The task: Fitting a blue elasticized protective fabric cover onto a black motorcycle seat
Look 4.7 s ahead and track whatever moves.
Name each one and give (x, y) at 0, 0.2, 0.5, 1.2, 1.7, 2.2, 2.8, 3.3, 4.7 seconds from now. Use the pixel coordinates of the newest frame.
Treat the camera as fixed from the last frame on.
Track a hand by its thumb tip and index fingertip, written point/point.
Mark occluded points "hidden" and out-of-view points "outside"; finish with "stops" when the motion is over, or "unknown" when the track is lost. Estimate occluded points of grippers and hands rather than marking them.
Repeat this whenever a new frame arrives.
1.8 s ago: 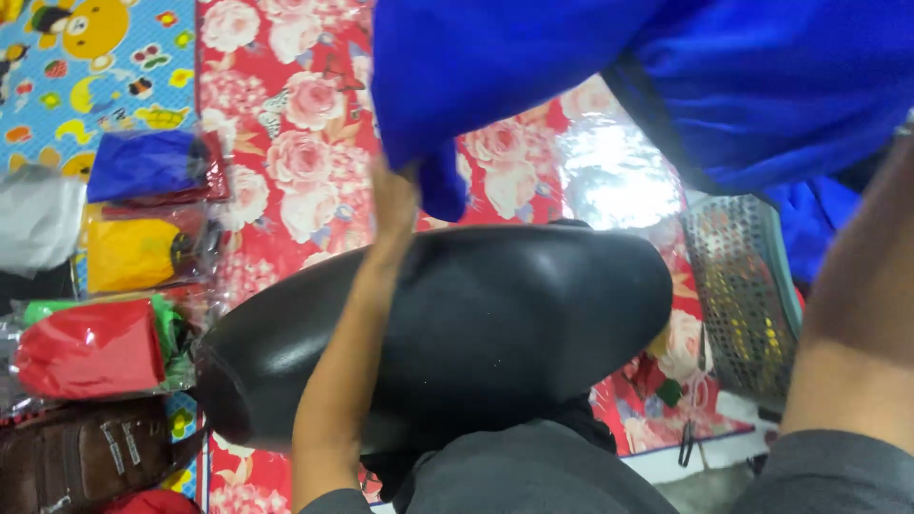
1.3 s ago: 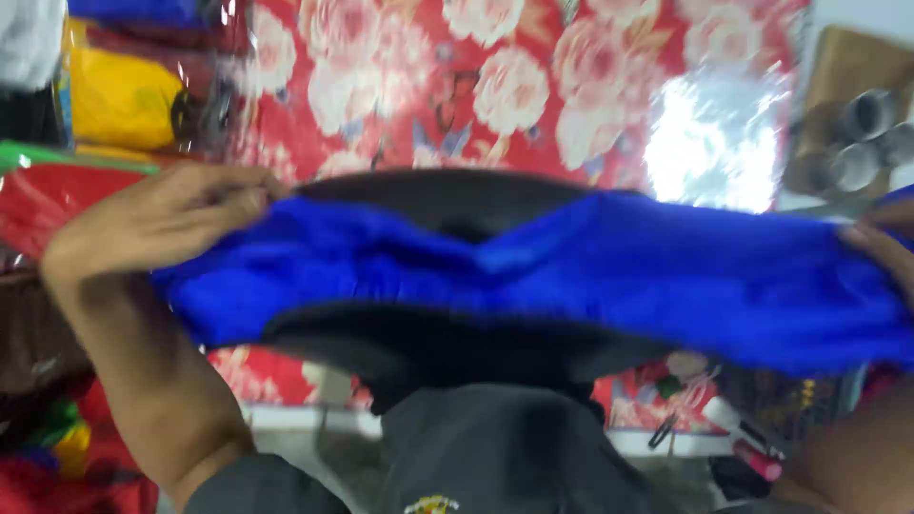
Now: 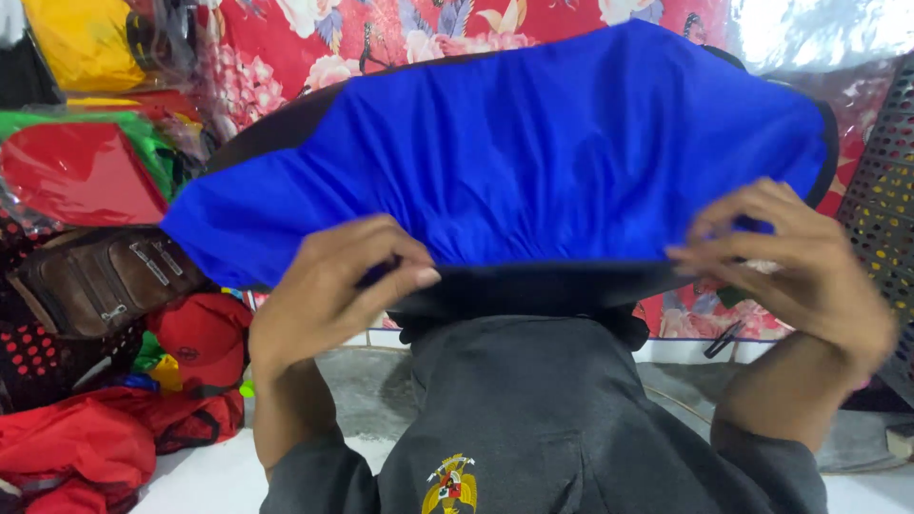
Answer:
blue fabric seat cover with black elastic trim: (514, 164) (521, 164) (539, 149) (499, 149) (509, 142) (555, 127) (567, 124) (597, 142) (615, 168)
left hand: (432, 272)/(429, 268) (462, 229)/(453, 229) (456, 188)/(455, 192) (506, 200)/(497, 163) (477, 150)/(460, 192) (531, 134)/(483, 175) (501, 116)/(531, 142) (559, 164)/(575, 167) (559, 194)/(562, 176)
right hand: (695, 276)/(678, 253) (705, 201)/(695, 185) (524, 202)/(511, 171) (522, 176)/(521, 175) (514, 174)/(514, 165) (546, 179)/(555, 163) (590, 147)/(597, 166) (582, 175)/(589, 192) (675, 208)/(692, 181)

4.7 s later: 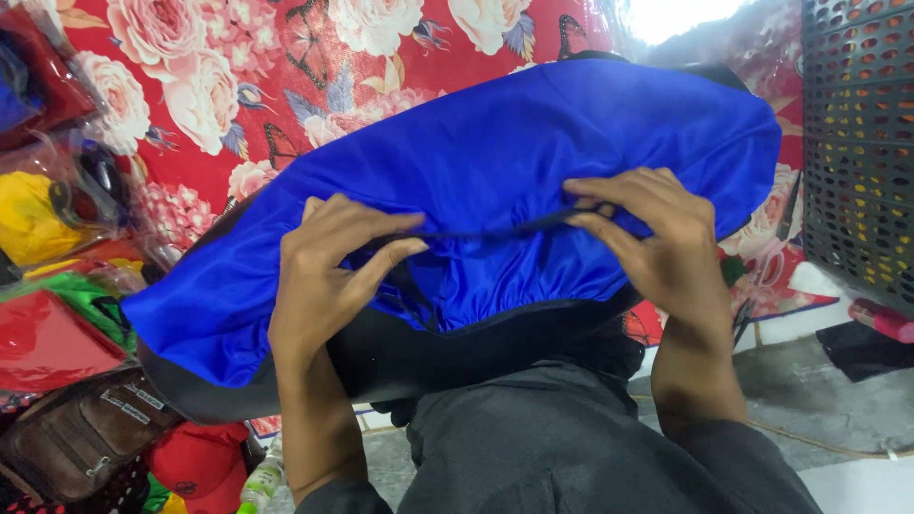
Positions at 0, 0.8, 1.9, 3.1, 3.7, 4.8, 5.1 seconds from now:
blue fabric seat cover with black elastic trim: (478, 200) (454, 203) (473, 215) (429, 223) (415, 234) (417, 222) (439, 222)
left hand: (424, 245)/(422, 226) (390, 216)/(392, 212) (381, 219)/(392, 242) (358, 206)/(377, 225) (335, 223)/(360, 213) (327, 233)/(340, 243) (325, 224)/(342, 233)
right hand: (565, 220)/(568, 187) (556, 195)/(547, 181) (606, 233)/(594, 238) (629, 152)/(629, 196) (589, 187)/(588, 218) (606, 215)/(602, 218) (641, 204)/(636, 208)

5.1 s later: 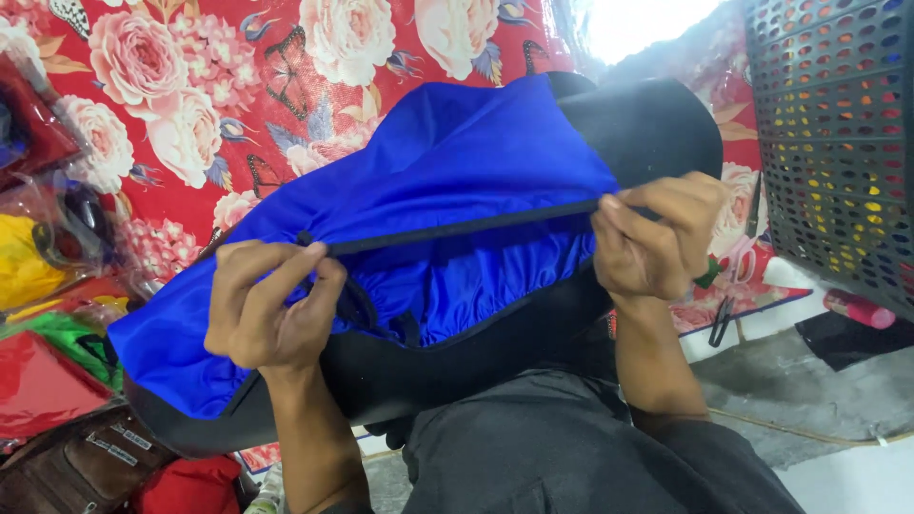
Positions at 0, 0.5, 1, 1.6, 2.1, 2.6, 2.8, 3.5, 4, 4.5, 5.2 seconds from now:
blue fabric seat cover with black elastic trim: (414, 228) (381, 228) (363, 230) (379, 229) (340, 240) (337, 253) (348, 249) (372, 235) (347, 242) (343, 234) (340, 231)
left hand: (305, 239)/(321, 246) (346, 219)/(354, 248) (384, 256)/(377, 253) (378, 259)/(368, 249) (370, 251)/(382, 258) (300, 242)/(300, 244) (268, 238)/(265, 241) (362, 245)/(372, 244) (287, 251)/(312, 268) (348, 242)/(360, 258) (394, 252)/(398, 265)
right hand: (601, 198)/(599, 204) (521, 213)/(526, 235) (512, 214)/(499, 201) (522, 226)/(513, 247) (466, 240)/(461, 244) (497, 258)/(493, 264) (554, 252)/(547, 263) (526, 234)/(519, 246) (571, 196)/(568, 242) (518, 210)/(516, 224) (434, 295)/(438, 295)

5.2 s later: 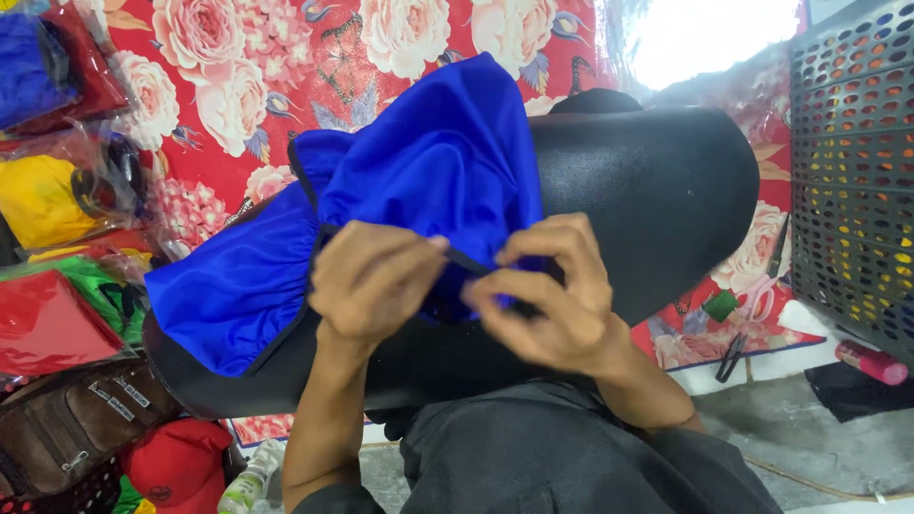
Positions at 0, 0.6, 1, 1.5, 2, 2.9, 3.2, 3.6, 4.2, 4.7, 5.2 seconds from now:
blue fabric seat cover with black elastic trim: (393, 207) (374, 212) (371, 217) (492, 233) (492, 310) (500, 276) (500, 274) (499, 278) (498, 269) (507, 280) (480, 286)
left hand: (440, 235)/(441, 248) (398, 228)/(392, 229) (368, 238)/(359, 240) (248, 326)/(231, 351) (333, 284)/(330, 301) (302, 276)/(314, 284) (303, 257)/(304, 273) (363, 272)/(365, 270) (311, 212)/(326, 236) (393, 272)/(394, 268) (367, 303)/(318, 302)
right hand: (475, 281)/(480, 281) (440, 351)/(447, 366) (495, 243)/(517, 242) (710, 239)/(723, 244) (573, 273)/(576, 246) (670, 207)/(655, 216) (681, 207)/(657, 217) (577, 277)/(575, 265) (630, 157)/(627, 191) (583, 251)/(568, 246) (554, 273)/(572, 282)

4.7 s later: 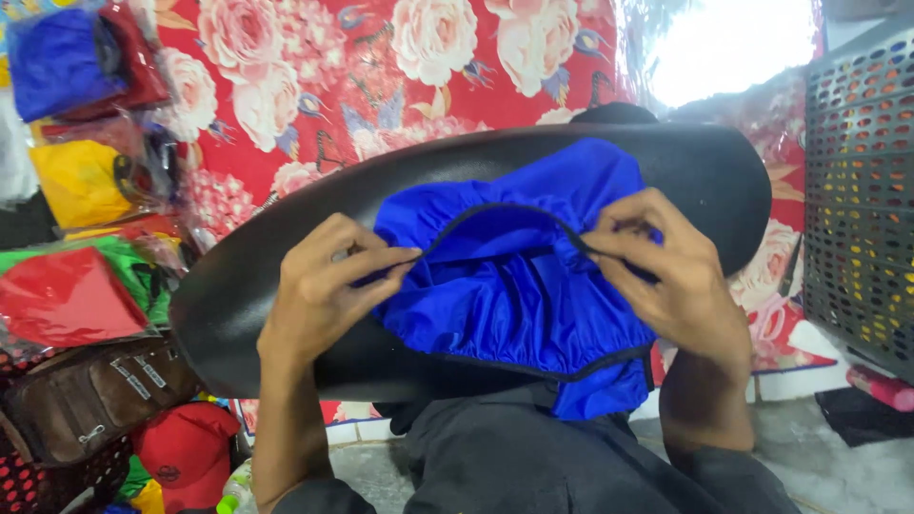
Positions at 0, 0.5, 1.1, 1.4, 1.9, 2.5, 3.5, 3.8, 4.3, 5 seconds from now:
blue fabric seat cover with black elastic trim: (521, 271) (496, 273) (497, 280) (460, 257) (497, 222) (501, 226) (503, 248) (505, 250) (504, 250) (525, 238)
left hand: (414, 258)/(415, 253) (387, 286)/(342, 281) (458, 247)/(448, 253) (360, 187)/(360, 206) (350, 210)/(336, 245) (359, 217)/(336, 243) (411, 240)/(429, 244) (418, 235)/(415, 257) (388, 212)/(381, 235) (409, 228)/(419, 217)
right hand: (595, 249)/(582, 243) (567, 264)/(585, 272) (532, 269)/(537, 276) (567, 273)/(563, 266) (613, 194)/(614, 201) (757, 211)/(742, 223) (625, 226)/(620, 210) (627, 211)/(632, 229) (655, 205)/(650, 211) (578, 229)/(569, 220)

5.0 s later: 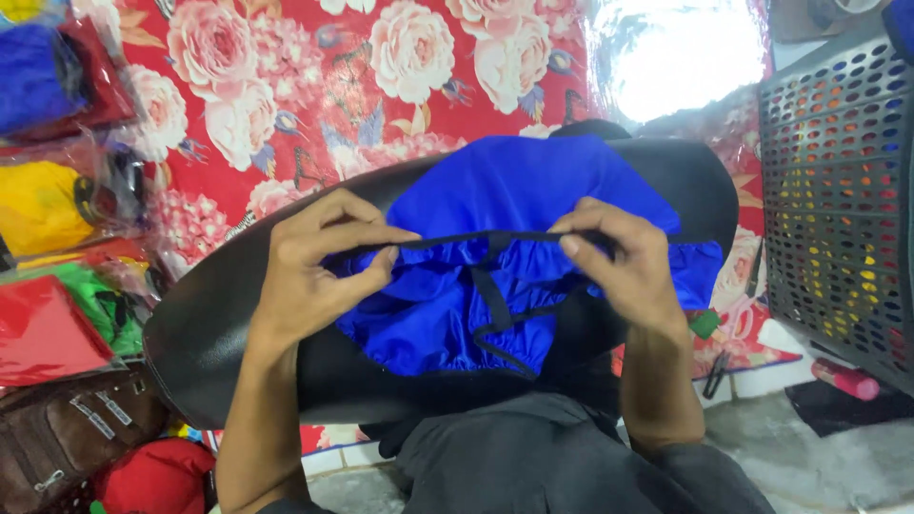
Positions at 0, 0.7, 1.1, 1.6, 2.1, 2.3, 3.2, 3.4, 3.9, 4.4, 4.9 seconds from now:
blue fabric seat cover with black elastic trim: (514, 250) (532, 238) (498, 243) (473, 246) (471, 251) (481, 247) (515, 236) (494, 239) (464, 235) (487, 239) (495, 237)
left hand: (400, 244)/(411, 232) (462, 234)/(483, 200) (455, 236)/(457, 245) (427, 218)/(435, 265) (448, 263)/(433, 270) (414, 230)/(424, 236) (461, 239)/(472, 246) (426, 233)/(436, 241) (355, 224)/(373, 217) (396, 238)/(392, 246) (399, 289)/(390, 284)
right hand: (563, 240)/(555, 232) (529, 256)/(523, 249) (518, 245)/(503, 238) (505, 229)/(492, 227) (532, 226)/(529, 230) (521, 248)/(515, 241) (591, 247)/(571, 249) (556, 243)/(555, 256) (555, 290)/(569, 266) (656, 245)/(646, 251) (696, 232)/(708, 237)

